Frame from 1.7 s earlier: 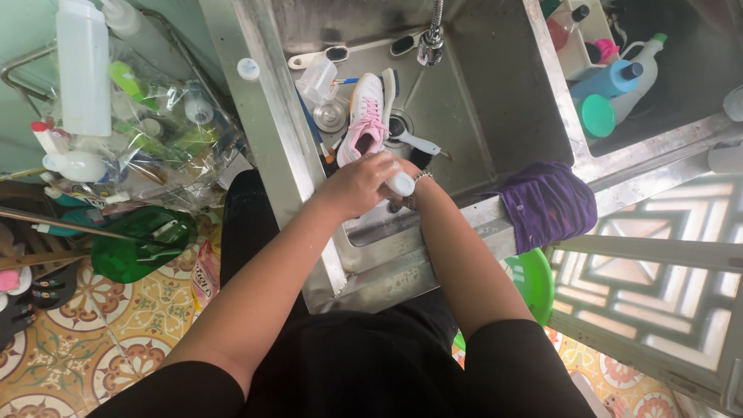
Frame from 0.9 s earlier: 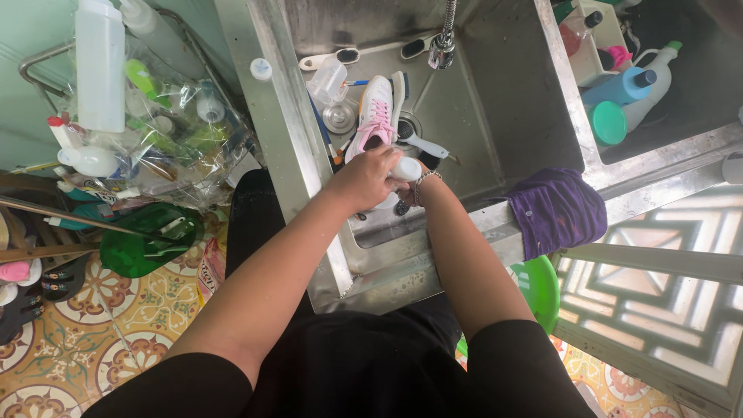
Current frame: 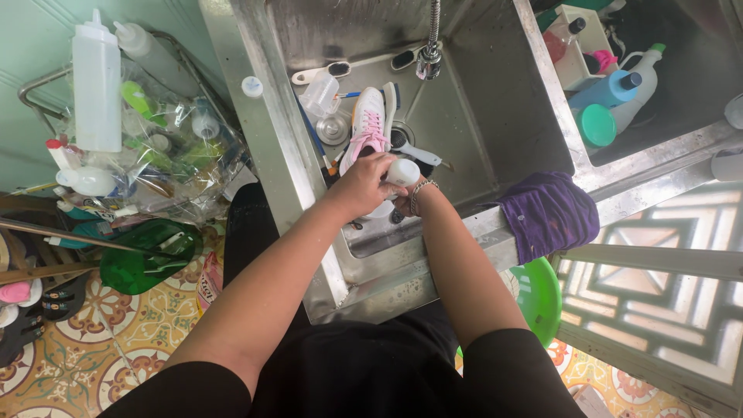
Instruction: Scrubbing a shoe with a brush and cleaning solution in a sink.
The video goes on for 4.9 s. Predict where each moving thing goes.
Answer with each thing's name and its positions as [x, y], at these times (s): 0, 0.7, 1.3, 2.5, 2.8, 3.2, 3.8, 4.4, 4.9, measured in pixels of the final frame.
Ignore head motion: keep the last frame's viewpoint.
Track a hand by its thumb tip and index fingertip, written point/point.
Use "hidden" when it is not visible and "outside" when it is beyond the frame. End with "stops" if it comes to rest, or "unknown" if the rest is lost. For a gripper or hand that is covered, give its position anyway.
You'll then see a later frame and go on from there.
small white bottle with black cap: [401, 175] [392, 165] [387, 157] [371, 176] [373, 175] [374, 176] [378, 160] [389, 156] [389, 157]
left hand: [407, 193]/[403, 167] [403, 188]/[394, 158] [398, 169]/[395, 134] [373, 190]/[368, 174] [374, 190]/[371, 175] [371, 191]/[372, 177] [385, 183]/[378, 149] [397, 171]/[381, 151] [398, 172]/[382, 152]
right hand: [387, 169]/[397, 182] [387, 171]/[387, 184] [389, 191]/[389, 180] [371, 197]/[371, 175] [373, 198]/[372, 179] [371, 201]/[371, 182] [372, 193]/[373, 182] stops

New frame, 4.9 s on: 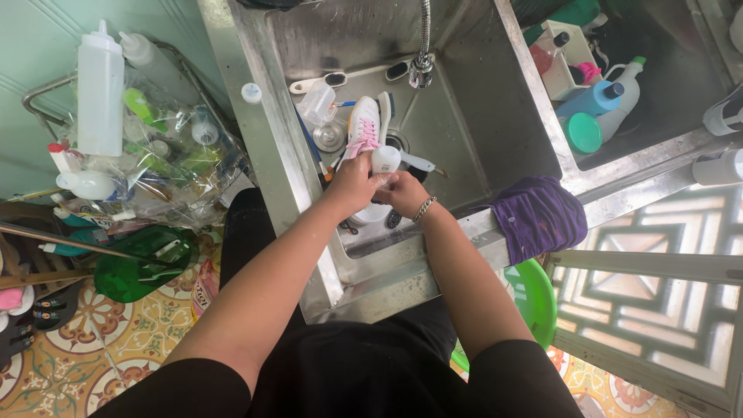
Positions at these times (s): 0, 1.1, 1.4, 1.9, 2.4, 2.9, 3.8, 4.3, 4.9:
small white bottle with black cap: [385, 163] [391, 168] [416, 161] [459, 129] stops
white sneaker with pink laces: [363, 130] [363, 130] [363, 130] [371, 125] [396, 95] [312, 217] [277, 230] [269, 261] [286, 217]
white scrub brush with dark bristles: [417, 163] [417, 163] [416, 155] [414, 144] [394, 168] [370, 196] hidden hidden [369, 187]
left hand: [395, 174]/[380, 155] [400, 177]/[390, 159] [406, 159]/[392, 138] [377, 168]/[375, 168] [409, 122]/[390, 101] [318, 282]/[297, 245] [246, 291]/[235, 238] [248, 293]/[278, 261] [215, 263]/[324, 222]
right hand: [373, 194]/[374, 184] [376, 194]/[377, 188] [391, 167]/[390, 167] [422, 144]/[434, 140] [434, 156]/[435, 146] [383, 198]/[382, 195] [368, 191]/[370, 187] [371, 196]/[374, 187] [389, 206]/[375, 182]

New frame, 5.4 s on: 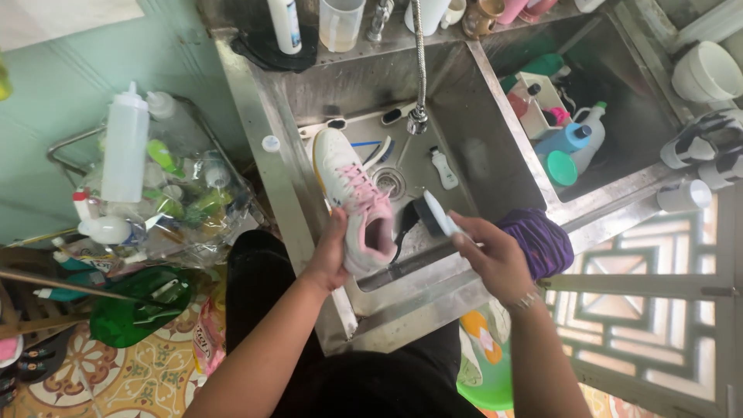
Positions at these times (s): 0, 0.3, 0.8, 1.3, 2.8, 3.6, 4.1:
white sneaker with pink laces: [354, 200] [416, 211] [427, 212] [428, 215] [433, 215] stops
white scrub brush with dark bristles: [438, 217] [425, 266] [431, 270] [436, 274] [432, 280] [449, 279] [425, 278]
left hand: [333, 209]/[378, 205] [404, 223]/[415, 208] [423, 221]/[426, 218] [426, 221]/[425, 220] [426, 235]/[427, 223] [426, 231]/[426, 227] [424, 228]/[426, 229]
right hand: [456, 239]/[452, 219] [426, 264]/[428, 247] [444, 259]/[448, 240] [440, 279]/[444, 264] [432, 290]/[435, 272] [446, 302]/[450, 278] [431, 288]/[435, 270]

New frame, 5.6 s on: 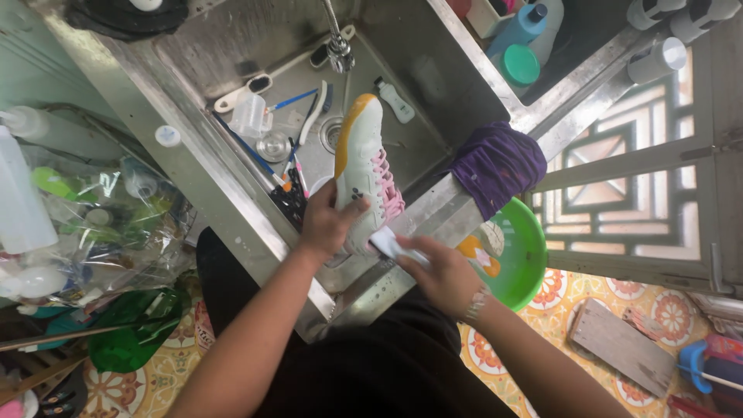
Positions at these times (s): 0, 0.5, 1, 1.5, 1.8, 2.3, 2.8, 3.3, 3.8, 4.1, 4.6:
white sneaker with pink laces: [366, 174] [361, 171] [367, 175] [295, 152] [296, 148] [287, 136] [356, 166] [355, 178] [353, 178] [351, 177] [344, 201]
white scrub brush with dark bristles: [396, 247] [399, 250] [392, 258] [404, 163] [402, 176] [399, 198] [395, 222] [412, 236] [403, 251] [404, 249] [433, 224]
left hand: [369, 201]/[367, 187] [374, 200]/[362, 175] [375, 190]/[359, 161] [261, 160]/[316, 142] [252, 162]/[327, 154] [285, 179]/[307, 147] [370, 202]/[358, 168] [370, 209]/[363, 185] [370, 214]/[363, 187] [368, 213]/[361, 189] [363, 241]/[358, 203]
right hand: [400, 260]/[397, 238] [411, 271]/[407, 247] [400, 278]/[401, 256] [422, 177]/[416, 163] [329, 196]/[334, 160] [358, 198]/[359, 177] [400, 238]/[400, 216] [414, 250]/[418, 228] [420, 265]/[423, 245] [421, 268]/[423, 243] [432, 248]/[438, 226]

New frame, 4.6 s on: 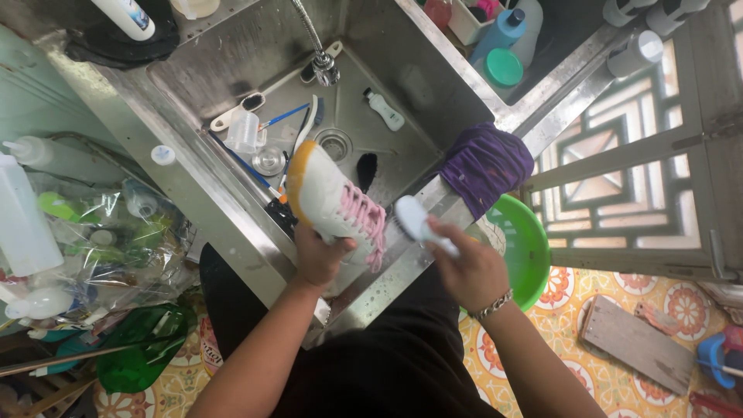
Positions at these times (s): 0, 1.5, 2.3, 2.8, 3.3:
white sneaker with pink laces: [336, 207] [294, 311] [307, 306] stops
white scrub brush with dark bristles: [423, 225] [349, 250] [361, 215] [346, 242] [368, 245]
left hand: [353, 243]/[349, 208] [283, 358]/[259, 319] [294, 356]/[270, 309] stops
right hand: [423, 249]/[428, 227] [362, 264]/[355, 235] [370, 237]/[367, 216] [368, 253]/[361, 230] [381, 261]/[374, 237]

